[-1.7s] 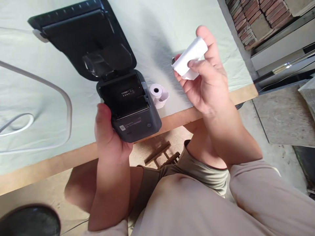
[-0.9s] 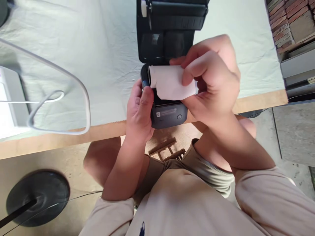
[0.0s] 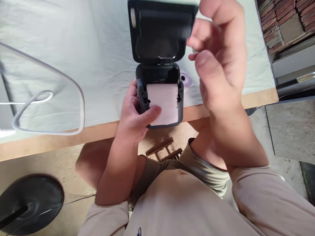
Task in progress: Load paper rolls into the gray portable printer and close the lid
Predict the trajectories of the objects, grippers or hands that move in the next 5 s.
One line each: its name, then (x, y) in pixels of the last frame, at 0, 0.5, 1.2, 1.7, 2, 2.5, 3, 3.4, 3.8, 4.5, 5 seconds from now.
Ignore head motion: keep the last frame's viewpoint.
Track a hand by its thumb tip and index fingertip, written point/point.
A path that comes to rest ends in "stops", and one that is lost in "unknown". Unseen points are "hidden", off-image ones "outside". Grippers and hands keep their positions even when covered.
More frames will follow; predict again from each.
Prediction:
gray portable printer: (160, 92) (158, 99) (163, 97) (163, 96) (164, 97) (159, 89) (162, 87) (160, 87) (155, 86) (161, 92) (163, 94)
thin white paper roll with wide core: (162, 98) (161, 125) (162, 120) (165, 95) (167, 94) (219, 30) (192, 48) stops
thick white paper roll with narrow core: (185, 80) (185, 80) (185, 80) (185, 80) (185, 80) (185, 80) (198, 76) (201, 78) (278, 72) (173, 85) (164, 93)
left hand: (162, 104)/(152, 81) (148, 93)/(146, 76) (134, 78)/(148, 78) (147, 85)/(154, 81) (151, 88)/(153, 78) (138, 75)/(152, 75) (141, 75)/(156, 73) (142, 71)/(160, 73) (131, 69)/(150, 72) (144, 84)/(143, 70) (168, 108)/(132, 69)
right hand: (194, 62)/(197, 6) (150, 98)/(138, 80) (165, 110)/(153, 72) (171, 88)/(170, 83) (173, 100)/(162, 79) (198, 49)/(208, 31) (192, 72)/(174, 77) (193, 83)/(180, 73) (208, 57)/(229, 59) (173, 97)/(162, 97) (186, 63)/(191, 14)

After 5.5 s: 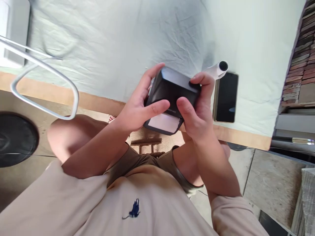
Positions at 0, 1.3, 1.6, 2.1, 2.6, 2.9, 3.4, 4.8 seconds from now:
gray portable printer: (170, 100) (174, 94) (172, 97) (176, 99) (172, 86) (171, 87) (171, 87) (174, 96)
thin white paper roll with wide core: (218, 71) (218, 71) (218, 71) (218, 71) (218, 71) (218, 71) (262, 64) (174, 102)
thick white paper roll with narrow core: (164, 123) (175, 99) (178, 99) (224, 95) (212, 90) (202, 93) stops
left hand: (168, 99)/(160, 64) (162, 82)/(165, 62) (166, 92)/(164, 64) (170, 97)/(169, 69) (156, 78)/(165, 58) (156, 79)/(164, 58) (156, 82)/(161, 57) (166, 108)/(161, 64)
right hand: (179, 103)/(183, 81) (203, 95)/(217, 92) (192, 92)/(192, 93) (226, 104)/(234, 79) (198, 100)/(205, 85) (221, 78)/(232, 60) (251, 72)/(269, 47) (198, 103)/(208, 61)

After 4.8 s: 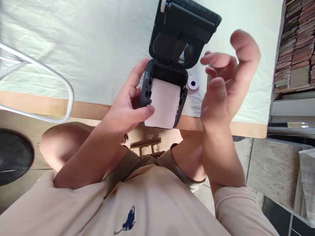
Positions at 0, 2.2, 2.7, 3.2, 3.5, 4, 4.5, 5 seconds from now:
gray portable printer: (164, 93) (183, 100) (170, 95) (159, 91) (154, 89) (157, 93) (155, 88) (158, 91)
thin white paper roll with wide core: (164, 100) hidden (170, 105) (248, 69) (210, 70) (217, 75) stops
thick white paper roll with narrow core: (192, 85) (192, 85) (192, 85) (192, 85) (192, 85) (192, 85) (188, 86) (220, 66)
right hand: (187, 98)/(192, 52) (210, 86)/(200, 97) (177, 103)/(172, 96) (233, 73)/(238, 62) (197, 82)/(214, 61) (183, 107)/(175, 97) (179, 90)/(186, 76) (212, 75)/(234, 49)

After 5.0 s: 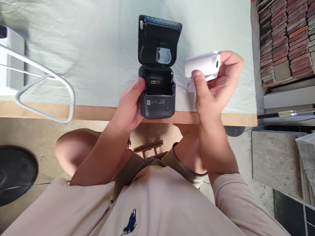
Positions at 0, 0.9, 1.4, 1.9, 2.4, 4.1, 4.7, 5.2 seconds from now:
gray portable printer: (157, 90) (159, 93) (158, 96) (157, 92) (160, 93) (160, 92) (164, 96) (155, 86)
thick white paper roll with narrow core: (202, 66) (167, 80) (169, 84) (159, 95) (161, 98) (162, 89) (169, 97) (190, 87)
left hand: (142, 74)/(155, 82) (155, 79)/(159, 82) (158, 83)/(160, 81) (159, 98)/(154, 84) (161, 105)/(151, 71) (149, 80)/(160, 82) (158, 88)/(164, 84) (139, 69)/(158, 72)
right hand: (197, 73)/(211, 53) (170, 85)/(163, 80) (174, 89)/(166, 83) (169, 100)/(169, 92) (196, 73)/(198, 52) (193, 75)/(198, 75) (169, 102)/(167, 88) (177, 94)/(180, 82)

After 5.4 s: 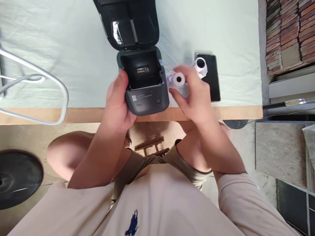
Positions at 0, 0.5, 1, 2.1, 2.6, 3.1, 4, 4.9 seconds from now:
gray portable printer: (143, 79) (143, 80) (150, 89) (153, 89) (149, 93) (145, 90) stops
thin white paper roll with wide core: (199, 67) (195, 68) (160, 77) (156, 105) (148, 117) (147, 112) stops
black smartphone: (209, 77) (209, 77) (209, 77) (209, 77) (209, 77) (206, 76) (204, 80) (204, 74)
left hand: (123, 63)/(145, 62) (122, 64)/(145, 63) (144, 81)/(150, 75) (153, 100)/(149, 69) (152, 91)/(147, 77) (149, 88)/(142, 74) (148, 86)/(142, 73) (140, 83)/(137, 64)
right hand: (171, 91)/(167, 75) (187, 73)/(195, 58) (168, 85)/(156, 74) (196, 75)/(194, 66) (163, 100)/(157, 74) (195, 85)/(215, 64) (210, 86)/(216, 73) (192, 93)/(211, 69)

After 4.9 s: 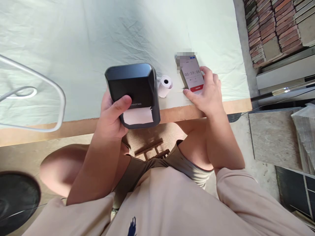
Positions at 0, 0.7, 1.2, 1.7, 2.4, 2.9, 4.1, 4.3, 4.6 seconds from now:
gray portable printer: (133, 95) (142, 100) (150, 98) (148, 101) (138, 93) (137, 91) (145, 98) (141, 98) (139, 100)
thin white paper roll with wide core: (138, 117) (146, 106) (152, 99) (151, 102) (176, 58) (177, 64) stops
thick white paper roll with narrow core: (165, 85) (165, 85) (165, 85) (165, 85) (165, 85) (161, 82) (145, 102) (144, 112) (140, 115)
right hand: (183, 93)/(198, 69) (145, 106)/(143, 76) (176, 60)/(172, 69) (155, 100)/(149, 90) (175, 70)/(173, 50) (161, 89)/(155, 75) (167, 83)/(178, 30) (157, 83)/(153, 68) (140, 98)/(144, 79)

